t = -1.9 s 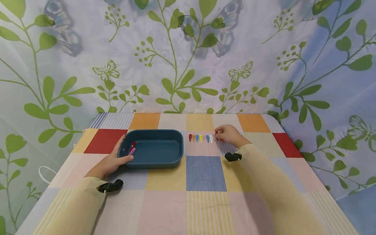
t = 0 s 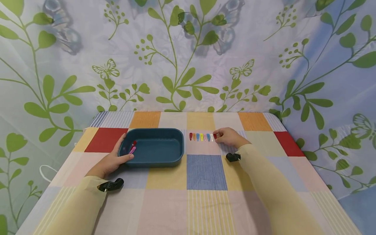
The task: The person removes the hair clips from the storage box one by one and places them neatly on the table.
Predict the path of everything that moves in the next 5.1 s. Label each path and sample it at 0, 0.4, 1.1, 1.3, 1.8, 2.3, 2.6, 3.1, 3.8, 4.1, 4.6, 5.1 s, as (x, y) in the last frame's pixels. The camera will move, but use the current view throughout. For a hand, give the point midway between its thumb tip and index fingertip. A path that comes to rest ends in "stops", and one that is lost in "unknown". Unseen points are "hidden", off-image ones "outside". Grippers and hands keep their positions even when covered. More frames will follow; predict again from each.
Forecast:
right hand: (217, 137) (217, 138) (217, 138) (218, 138) (218, 138) (217, 138) (218, 137) (214, 129) (163, 129) (148, 134) (135, 142) (133, 152)

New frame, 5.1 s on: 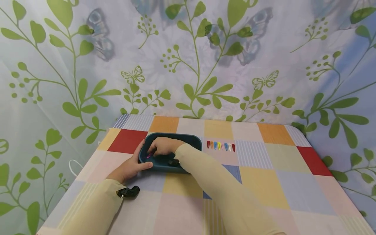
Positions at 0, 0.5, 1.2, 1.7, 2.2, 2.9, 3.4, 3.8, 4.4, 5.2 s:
pink hair clip: (149, 155) (148, 155) (150, 156) (153, 155) (153, 152) (152, 151) (153, 150) (153, 150) (155, 147) (207, 127)
right hand: (153, 155) (154, 156) (155, 156) (156, 156) (156, 156) (156, 154) (156, 154) (156, 155) (158, 147) (208, 127)

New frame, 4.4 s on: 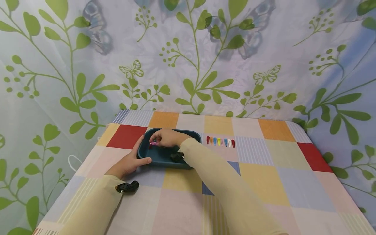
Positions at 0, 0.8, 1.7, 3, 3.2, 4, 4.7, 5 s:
pink hair clip: (154, 143) (208, 123) (240, 138) (239, 140) (239, 140) (238, 142) stops
right hand: (157, 143) (208, 124) (242, 139) (241, 143) stops

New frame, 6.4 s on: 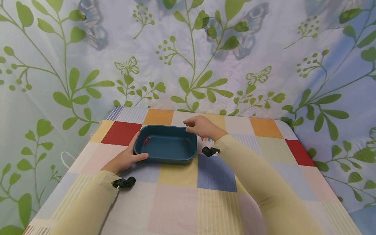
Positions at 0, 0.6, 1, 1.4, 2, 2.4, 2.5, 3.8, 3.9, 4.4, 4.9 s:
right hand: (187, 126) (164, 132) (156, 135) (152, 137) (150, 144) stops

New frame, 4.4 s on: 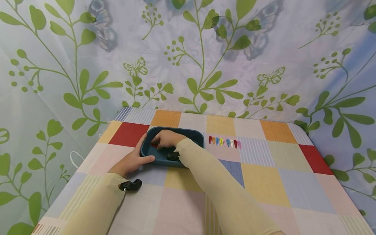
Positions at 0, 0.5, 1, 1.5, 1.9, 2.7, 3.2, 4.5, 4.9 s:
red hair clip: (156, 144) (156, 143) (158, 139) (170, 131) (196, 125) (246, 136) (246, 141) stops
right hand: (156, 147) (156, 147) (159, 142) (170, 132) (197, 125) (247, 135) (248, 142) stops

